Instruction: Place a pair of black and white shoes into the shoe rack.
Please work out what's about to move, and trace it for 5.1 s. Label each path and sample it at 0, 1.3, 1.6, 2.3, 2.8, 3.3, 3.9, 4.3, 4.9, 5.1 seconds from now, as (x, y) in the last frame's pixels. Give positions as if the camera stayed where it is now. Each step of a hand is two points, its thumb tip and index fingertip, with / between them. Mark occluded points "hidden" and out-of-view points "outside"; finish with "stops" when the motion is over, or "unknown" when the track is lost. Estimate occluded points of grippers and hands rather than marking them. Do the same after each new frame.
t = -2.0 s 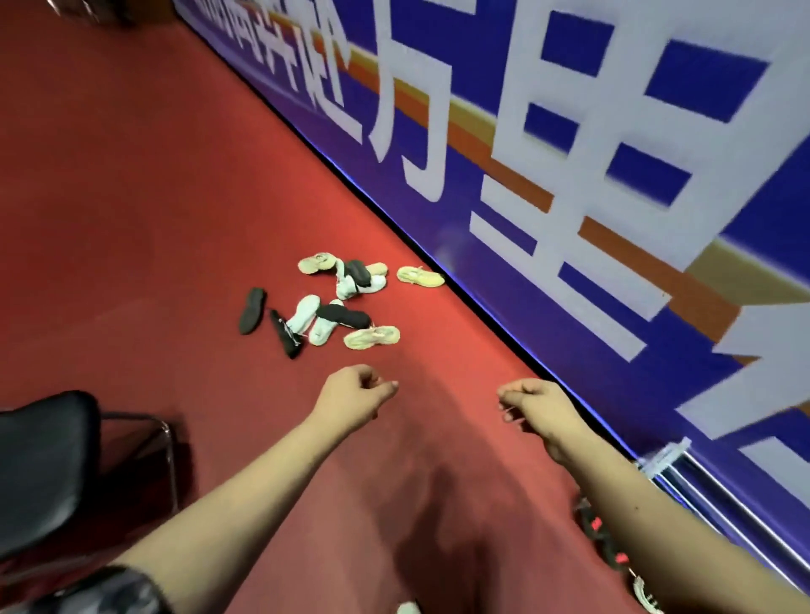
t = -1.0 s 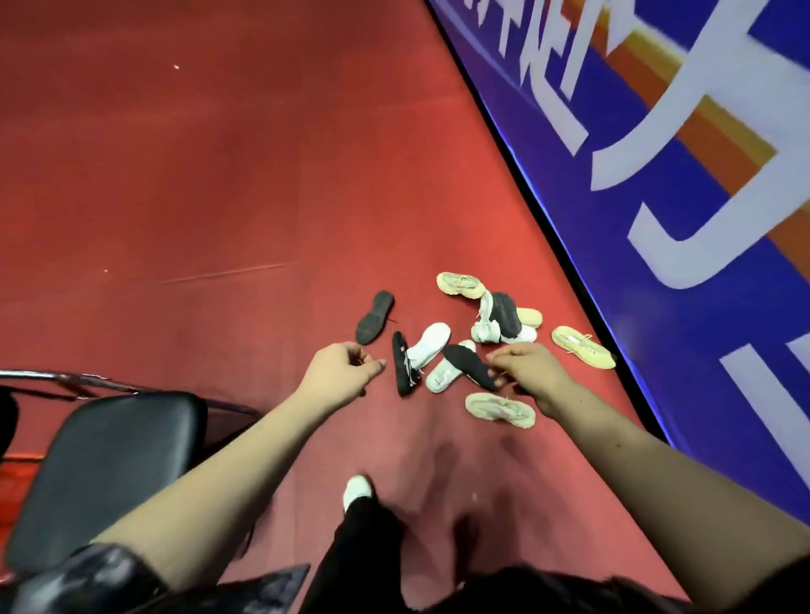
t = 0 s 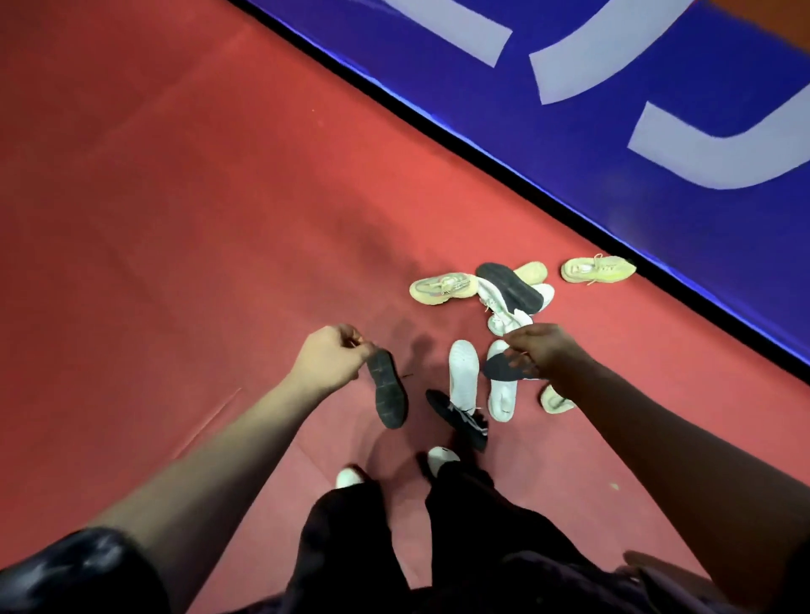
black and white mesh sneaker: (458, 419) (458, 419) (458, 419) (458, 419) (458, 419) (453, 416) (429, 423) (427, 419) (423, 407) (423, 407)
black sneaker with orange marks: (387, 389) (387, 389) (387, 389) (415, 377) (450, 358) (445, 351) (445, 351) (444, 352) (431, 358) (431, 358)
left hand: (374, 342)/(366, 355) (399, 302)/(394, 295) (387, 340)/(386, 335) (420, 362)/(420, 362) (460, 325)/(445, 331) (425, 317)/(430, 310) (453, 334)/(449, 323) (441, 344)/(446, 339) (457, 333)/(453, 333) (458, 322)/(454, 321)
right hand: (509, 343)/(505, 343) (408, 373)/(406, 373) (403, 381)/(402, 380) (443, 392)/(436, 396) (479, 414)/(469, 410) (453, 406)/(439, 409) (426, 448)/(421, 455) (442, 416)/(446, 425) (463, 398)/(472, 405) (487, 373)/(490, 379)

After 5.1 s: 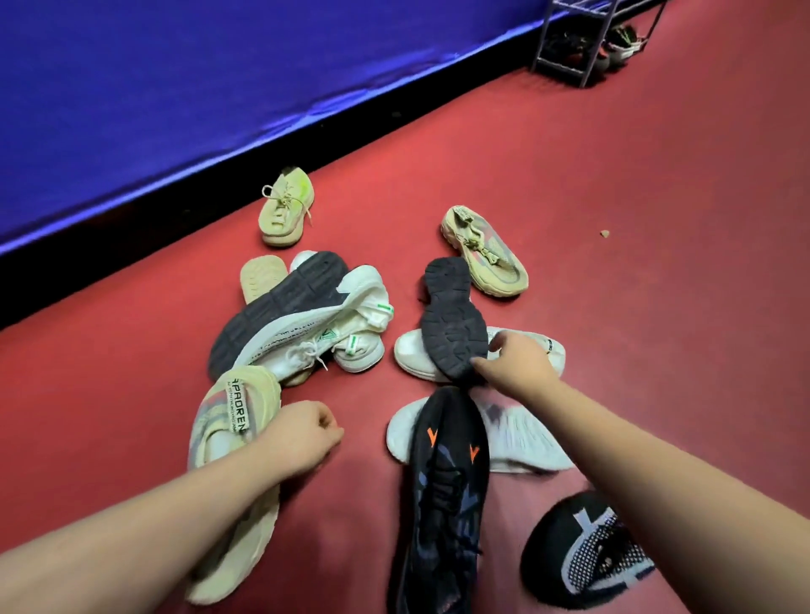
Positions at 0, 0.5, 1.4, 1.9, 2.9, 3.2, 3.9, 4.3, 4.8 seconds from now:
black and white mesh sneaker: (595, 547) (595, 547) (595, 547) (595, 547) (633, 545) (540, 443) (571, 515) hidden hidden
black and white mesh sneaker: (452, 319) (453, 307) (426, 455) (375, 474) (406, 415) (444, 444) (470, 492) hidden hidden
left hand: (341, 427)/(337, 439) (318, 450)/(312, 461) (260, 372)/(270, 376) (340, 413)/(330, 425) (356, 441)/(391, 423) (417, 445)/(440, 454) (452, 503)/(445, 486) unknown
right hand: (478, 358)/(487, 356) (428, 358)/(465, 339) (478, 396)/(470, 431) (559, 411)/(561, 423) (608, 534)/(598, 512) (555, 428)/(568, 447) (592, 553)/(594, 552) unknown

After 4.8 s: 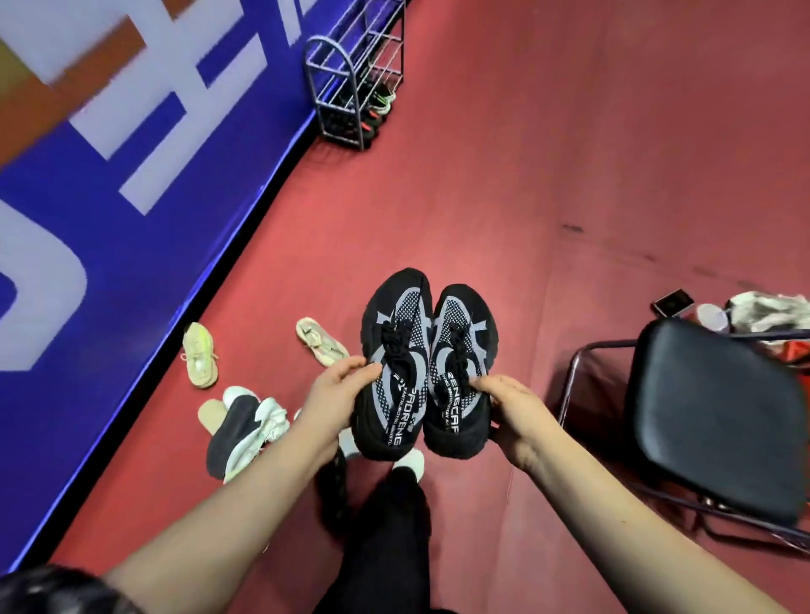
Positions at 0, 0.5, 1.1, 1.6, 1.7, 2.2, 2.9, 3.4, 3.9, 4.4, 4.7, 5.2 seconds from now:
black and white mesh sneaker: (459, 370) (503, 140) outside outside outside outside (430, 10) (422, 56) (394, 70) (392, 69) (391, 70) (383, 68)
black and white mesh sneaker: (394, 363) (438, 159) outside outside outside outside (420, 23) (415, 71) (386, 77) (381, 78) stops
left hand: (381, 371)/(380, 367) (428, 157)/(426, 161) outside outside outside outside (422, 24)/(419, 32) (416, 75)/(414, 76) (385, 73)/(386, 81) (383, 75)/(380, 82) (385, 75)/(390, 81) (385, 77)/(387, 78)
right hand: (464, 386)/(478, 387) (506, 162)/(518, 162) outside outside outside outside (439, 14)/(438, 13) (429, 58)/(429, 56) (400, 73)/(401, 72) (400, 72)/(405, 78) (403, 77)/(406, 77) (396, 65)/(397, 69)

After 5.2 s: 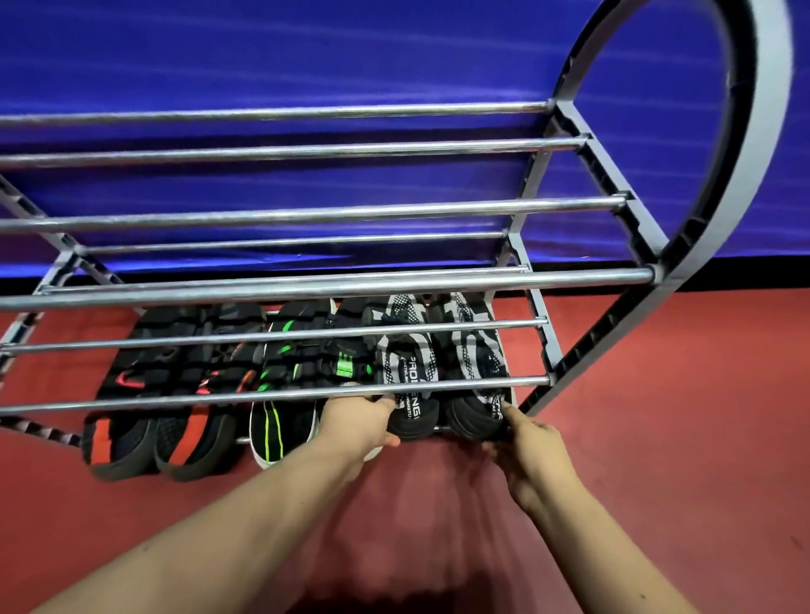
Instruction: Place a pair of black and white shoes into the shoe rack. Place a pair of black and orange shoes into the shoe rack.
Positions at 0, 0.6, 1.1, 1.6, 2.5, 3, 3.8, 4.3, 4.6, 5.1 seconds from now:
black and white mesh sneaker: (405, 365) (414, 368) (410, 363) (415, 366) (419, 367) (415, 369) (422, 378) stops
left hand: (391, 399)/(389, 408) (400, 388)/(388, 421) (337, 379)/(321, 387) (305, 376)/(302, 368) (348, 398)/(329, 393) (342, 409)/(329, 447) unknown
right hand: (498, 406)/(492, 414) (485, 415)/(486, 442) (420, 403)/(419, 433) (416, 425)/(415, 431) (412, 412)/(417, 431) (413, 426)/(421, 428) unknown

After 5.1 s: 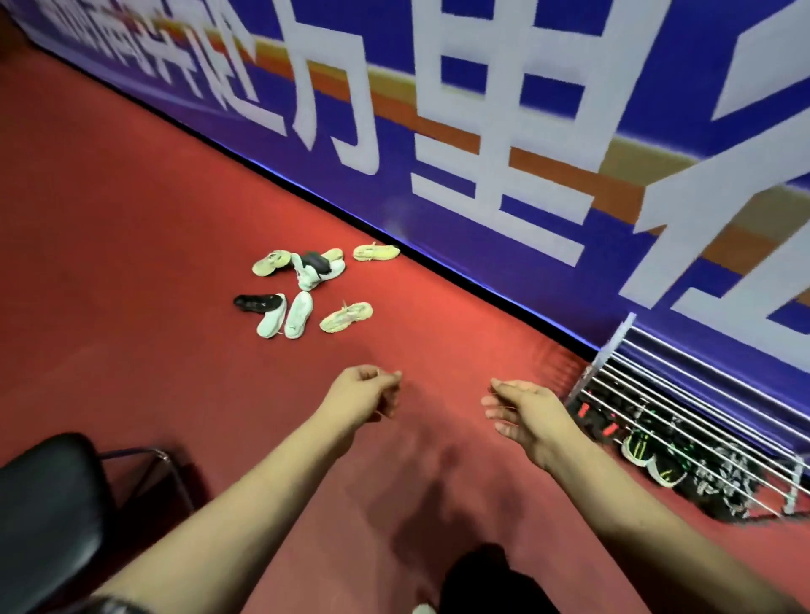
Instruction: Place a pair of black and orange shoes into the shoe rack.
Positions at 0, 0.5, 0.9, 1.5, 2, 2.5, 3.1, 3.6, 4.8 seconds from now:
black sneaker with orange marks: (315, 262) (315, 262) (315, 262) (315, 262) (315, 262) (315, 262) (315, 262) (307, 263) (301, 252)
left hand: (403, 373)/(396, 390) (259, 261)/(255, 270) (182, 212)/(177, 216) (166, 154)/(163, 158) (183, 132)/(178, 131) (222, 177)/(215, 174) (282, 244)/(278, 245) (287, 246)/(284, 246) (294, 246)/(290, 246)
right hand: (488, 380)/(492, 388) (330, 260)/(332, 264) (251, 209)/(251, 211) (231, 178)/(228, 181) (228, 154)/(228, 157) (230, 193)/(229, 195) (298, 257)/(296, 259) (310, 263)/(312, 271) (301, 273)/(297, 275)

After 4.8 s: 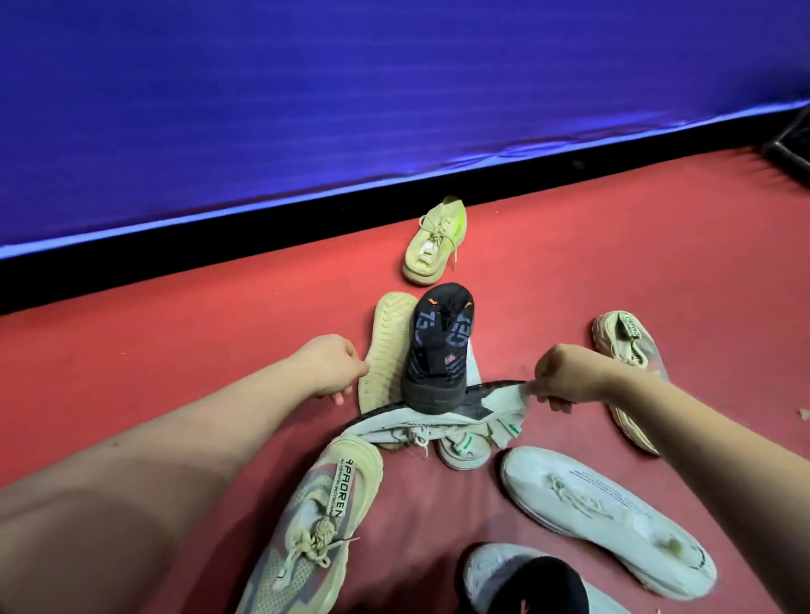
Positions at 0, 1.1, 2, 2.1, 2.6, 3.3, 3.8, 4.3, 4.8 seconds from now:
black sneaker with orange marks: (538, 591) outside (545, 501) (545, 501) (588, 470) (731, 464) hidden hidden hidden
black sneaker with orange marks: (439, 347) (488, 342) (492, 361) (494, 363) (492, 357) (563, 415) hidden hidden hidden
left hand: (366, 364)/(359, 377) (456, 365)/(449, 372) (458, 377)/(447, 384) (458, 379)/(448, 386) (463, 374)/(446, 379) (519, 448)/(522, 470) unknown
right hand: (528, 389)/(549, 404) (550, 580)/(555, 556) (564, 514)/(560, 525) (563, 514)/(560, 521) (590, 442)/(596, 439) (757, 500)/(733, 485) unknown

